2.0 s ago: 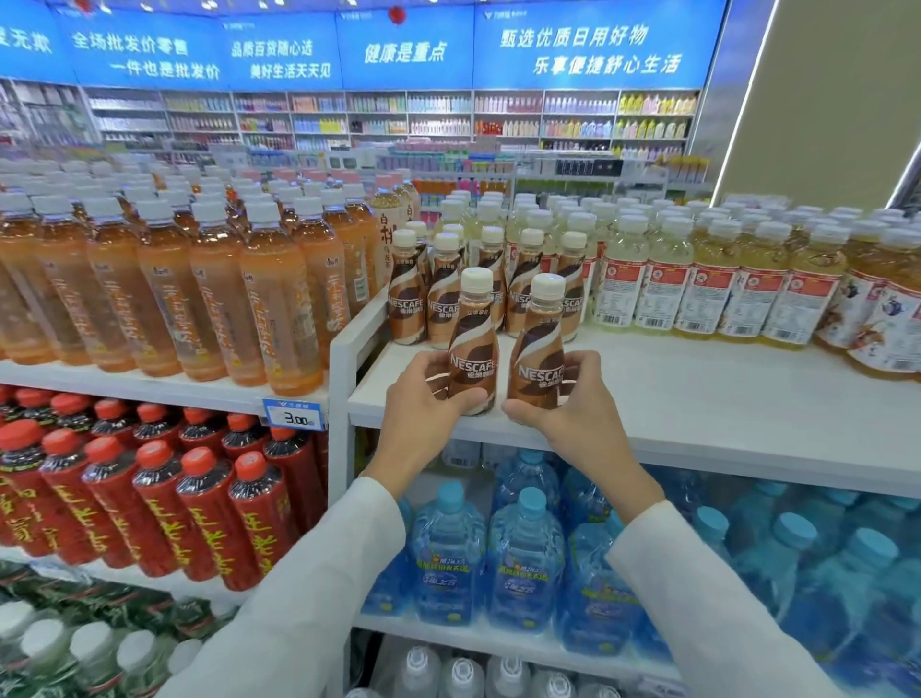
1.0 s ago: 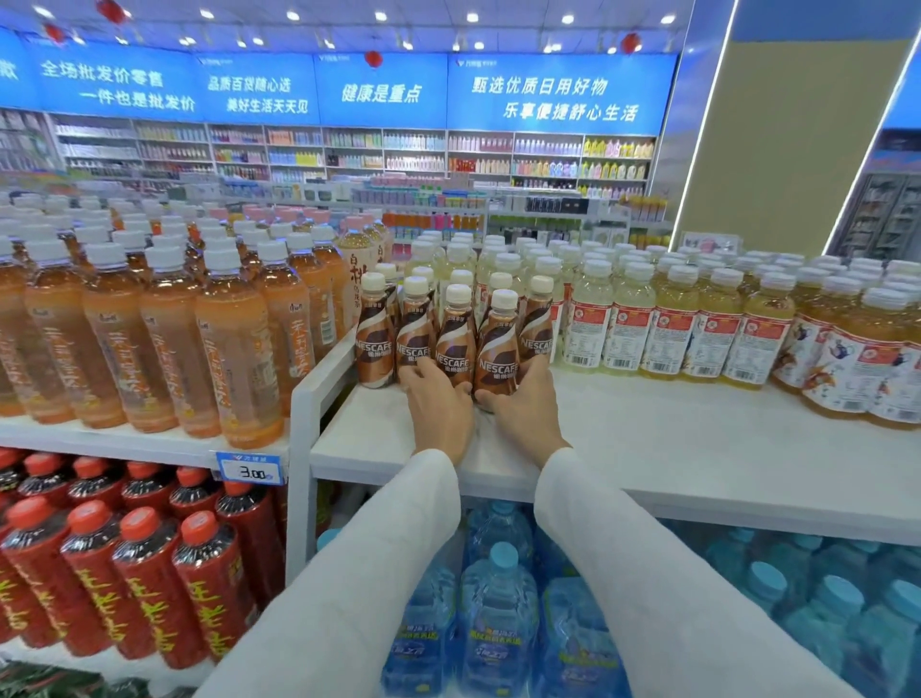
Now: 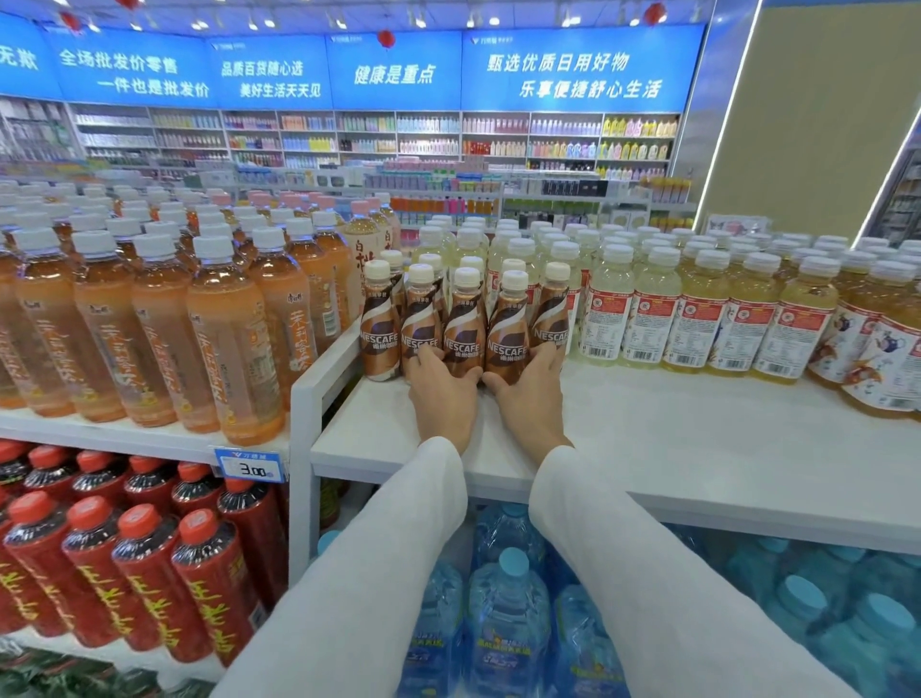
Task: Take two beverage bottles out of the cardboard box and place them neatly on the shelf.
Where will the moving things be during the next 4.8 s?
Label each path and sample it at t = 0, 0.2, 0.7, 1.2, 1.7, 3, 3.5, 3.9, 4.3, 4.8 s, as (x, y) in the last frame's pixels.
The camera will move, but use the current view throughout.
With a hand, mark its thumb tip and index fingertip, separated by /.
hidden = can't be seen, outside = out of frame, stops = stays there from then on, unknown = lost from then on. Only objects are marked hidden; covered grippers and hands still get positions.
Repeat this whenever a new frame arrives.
left hand: (476, 366)/(442, 355) (475, 369)/(443, 361) (391, 462)/(379, 445) outside outside outside outside unknown
right hand: (487, 373)/(526, 354) (485, 381)/(530, 353) (464, 477)/(476, 443) outside outside outside outside outside outside outside

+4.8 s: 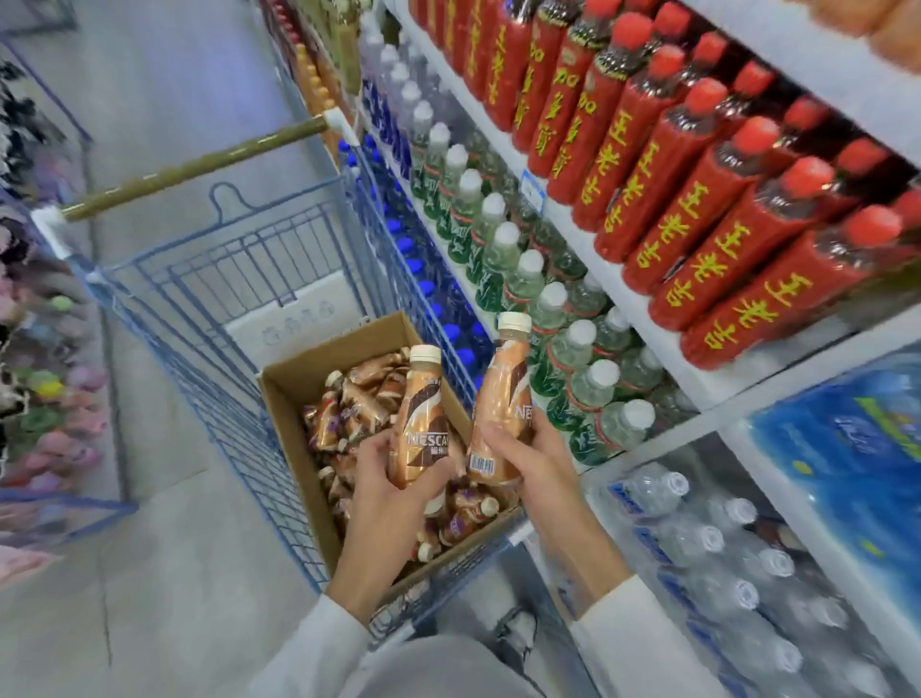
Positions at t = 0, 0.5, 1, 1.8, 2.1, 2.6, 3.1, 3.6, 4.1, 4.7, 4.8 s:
brown Nescafe coffee bottle: (422, 425) (788, 407) outside outside outside outside outside outside outside outside outside
brown Nescafe coffee bottle: (502, 403) (890, 448) outside outside outside outside outside outside outside outside outside
left hand: (455, 461)/(407, 430) (793, 465)/(741, 394) outside outside outside outside outside outside outside outside outside
right hand: (476, 428)/(490, 399) (876, 494)/(870, 444) outside outside outside outside outside outside outside outside outside

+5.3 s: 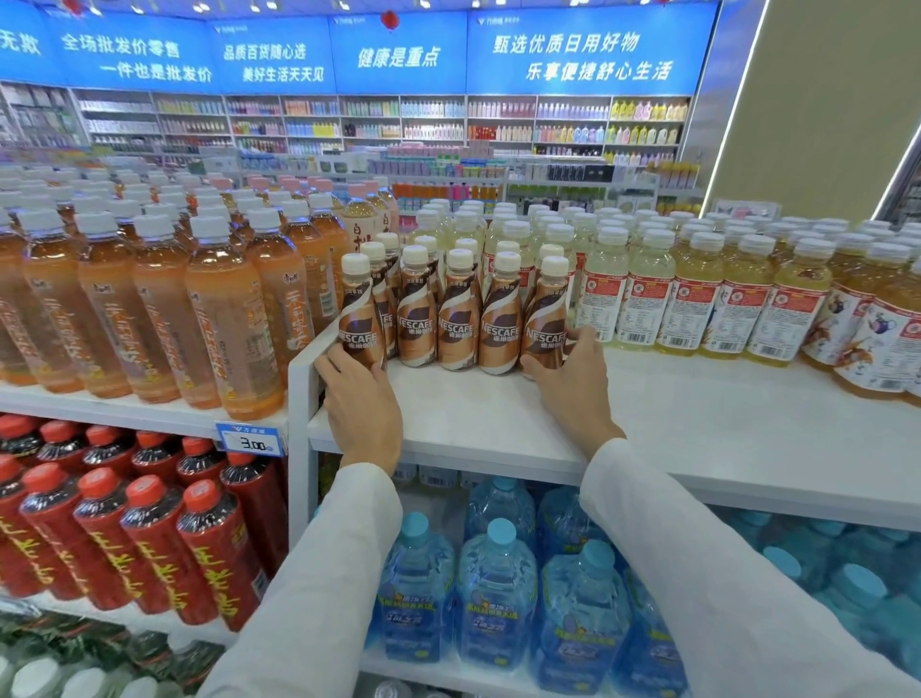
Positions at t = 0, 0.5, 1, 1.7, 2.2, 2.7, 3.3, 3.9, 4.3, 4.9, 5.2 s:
brown Nescafe coffee bottle: hidden hidden hidden outside outside outside outside outside outside (405, 455) (463, 362)
brown Nescafe coffee bottle: hidden hidden outside outside outside outside outside outside outside (526, 436) (558, 373)
left hand: (378, 366)/(339, 343) (272, 509)/(261, 491) outside outside outside outside outside outside outside (423, 505)/(420, 480) (492, 403)/(468, 375)
right hand: (524, 356)/(566, 334) (429, 472)/(432, 448) outside outside outside outside outside outside outside (481, 488)/(534, 452) (520, 409)/(575, 381)

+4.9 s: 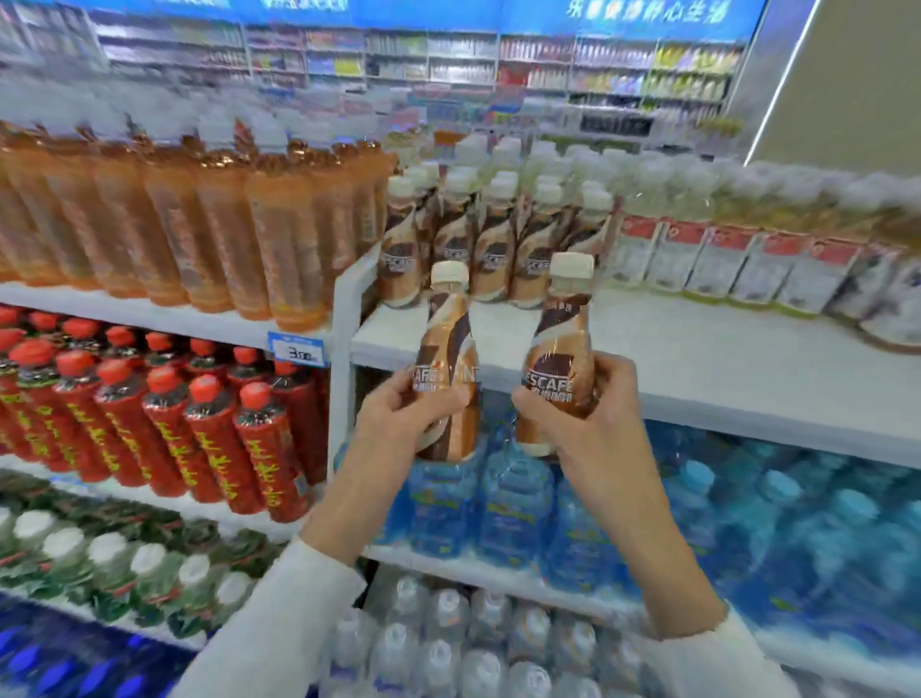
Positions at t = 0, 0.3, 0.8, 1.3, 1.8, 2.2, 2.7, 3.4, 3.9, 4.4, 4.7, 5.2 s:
brown Nescafe coffee bottle: (446, 363) (501, 287) (501, 295) (499, 289) (457, 276) (440, 255) stops
brown Nescafe coffee bottle: (557, 355) (592, 304) (585, 306) (570, 301) (508, 281) (486, 262) stops
left hand: (464, 403)/(458, 388) (526, 325)/(504, 300) (524, 351)/(496, 297) (523, 349)/(483, 309) (473, 323)/(444, 290) (451, 301)/(420, 282) (453, 298)/(424, 281) (386, 373)/(366, 351) outside outside outside outside
right hand: (517, 391)/(566, 365) (553, 331)/(607, 309) (542, 339)/(605, 310) (546, 355)/(576, 314) (477, 325)/(527, 308) (457, 304)/(504, 287) (458, 299)/(506, 282) (464, 366)/(472, 343) (307, 625)/(312, 600) outside outside outside

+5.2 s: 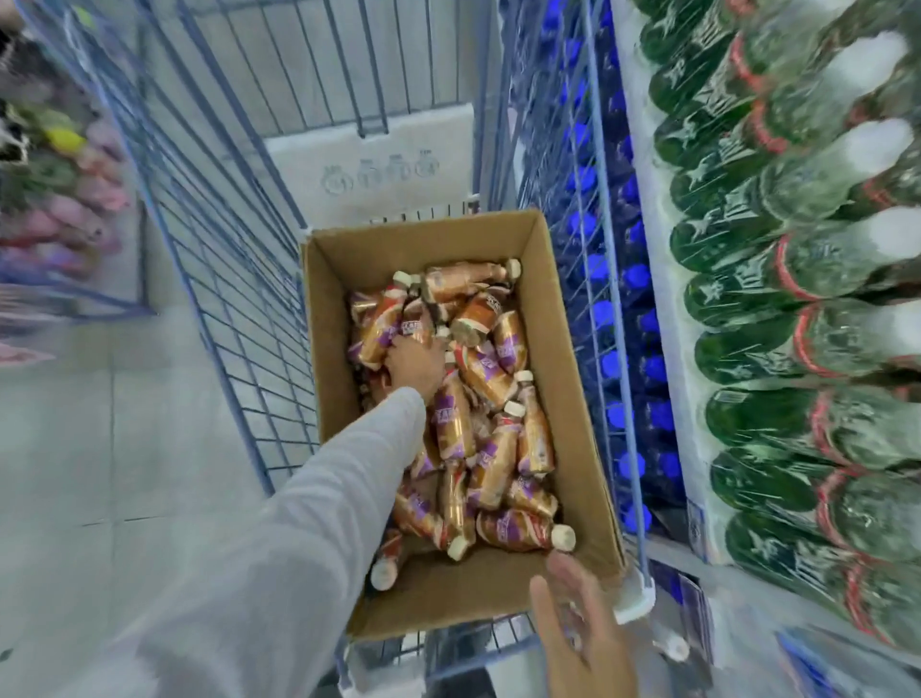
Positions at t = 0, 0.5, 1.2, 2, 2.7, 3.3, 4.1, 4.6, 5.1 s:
brown Nescafe coffee bottle: (416, 325) (408, 359) (296, 495) hidden hidden hidden hidden hidden hidden
left hand: (440, 338)/(397, 345) (415, 364)/(409, 379) (298, 540)/(290, 522) unknown
right hand: (527, 585)/(542, 555) (498, 460)/(506, 447) (460, 307)/(480, 320) unknown

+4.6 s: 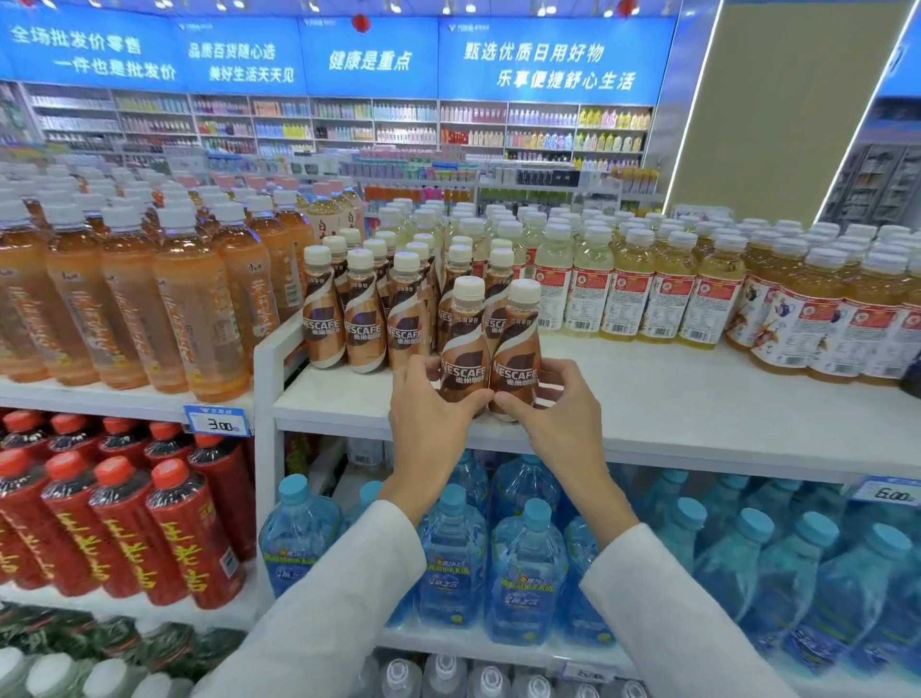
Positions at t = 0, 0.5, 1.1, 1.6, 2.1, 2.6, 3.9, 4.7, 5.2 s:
brown Nescafe coffee bottle: (465, 348) (451, 327) (450, 316) (450, 314) (447, 318) (422, 326) hidden hidden hidden
brown Nescafe coffee bottle: (515, 351) (497, 331) (493, 322) (493, 319) (493, 323) (466, 332) hidden hidden hidden
left hand: (491, 388)/(445, 363) (465, 362)/(432, 347) (460, 354)/(437, 346) (460, 352)/(437, 351) (450, 370)/(431, 365) (247, 583)/(236, 563) outside outside unknown
right hand: (496, 394)/(533, 363) (480, 372)/(510, 344) (477, 362)/(507, 336) (476, 360)/(506, 333) (480, 372)/(502, 355) (336, 553)/(341, 519) outside outside outside

